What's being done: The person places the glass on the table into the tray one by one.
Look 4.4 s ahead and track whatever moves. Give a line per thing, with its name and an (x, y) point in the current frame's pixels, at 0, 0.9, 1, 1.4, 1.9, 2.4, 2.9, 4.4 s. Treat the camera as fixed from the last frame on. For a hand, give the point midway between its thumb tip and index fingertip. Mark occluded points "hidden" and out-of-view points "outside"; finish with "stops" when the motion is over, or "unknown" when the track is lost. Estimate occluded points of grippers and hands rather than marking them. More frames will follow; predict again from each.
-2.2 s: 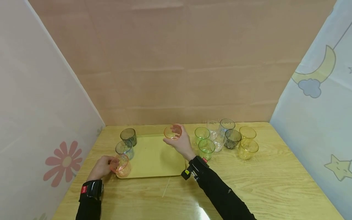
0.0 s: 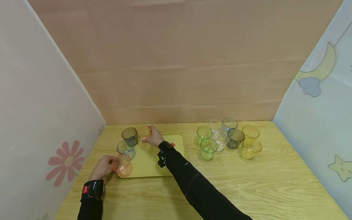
right hand: (145, 134) (152, 136) (153, 136) (158, 133) (157, 130) (159, 131) (176, 131) (246, 131)

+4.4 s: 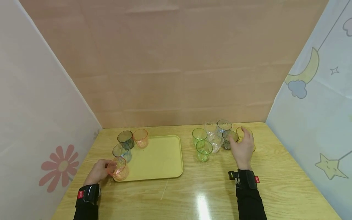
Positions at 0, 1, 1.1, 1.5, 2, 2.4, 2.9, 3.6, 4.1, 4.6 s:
yellow glass: hidden (243, 148) (244, 147) (247, 141) (240, 137) (227, 135) (213, 132) (178, 137) (158, 142) (145, 146)
right hand: (240, 132) (249, 145) (250, 143) (250, 137) (239, 134) (226, 132) (213, 131) (176, 135) (155, 141) (144, 146)

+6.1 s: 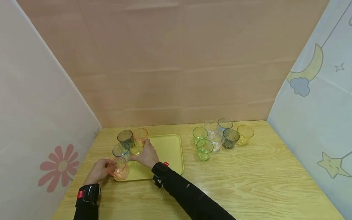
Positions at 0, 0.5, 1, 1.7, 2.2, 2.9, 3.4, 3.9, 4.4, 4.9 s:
right hand: (137, 151) (137, 151) (143, 153) (155, 146) (178, 140) (209, 143) (208, 148) (205, 148) (203, 149) (200, 147)

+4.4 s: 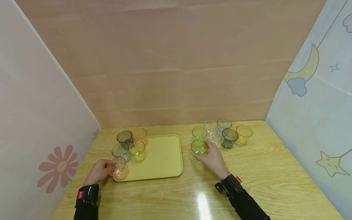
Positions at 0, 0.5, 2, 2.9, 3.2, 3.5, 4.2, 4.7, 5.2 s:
green glass: (200, 150) (198, 147) (156, 152) (139, 165) (137, 166) stops
right hand: (203, 149) (200, 147) (152, 152) (137, 166) (135, 168) (135, 168) (135, 169) (149, 167) (162, 158)

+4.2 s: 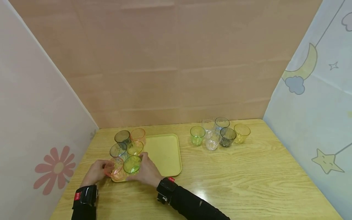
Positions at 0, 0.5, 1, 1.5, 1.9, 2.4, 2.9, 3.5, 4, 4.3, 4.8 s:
yellow glass: (241, 134) (241, 134) (241, 134) (241, 134) (241, 134) (241, 134) (242, 134) (244, 133) (244, 121) (214, 123) (164, 145)
right hand: (134, 169) (147, 167) (161, 158) (184, 143) (208, 134) (245, 126) (250, 131) (250, 130) (249, 120) (215, 123) (165, 146)

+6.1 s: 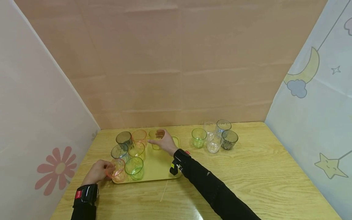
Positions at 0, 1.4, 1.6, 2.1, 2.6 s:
right hand: (155, 136) (154, 136) (153, 136) (156, 137) (163, 139)

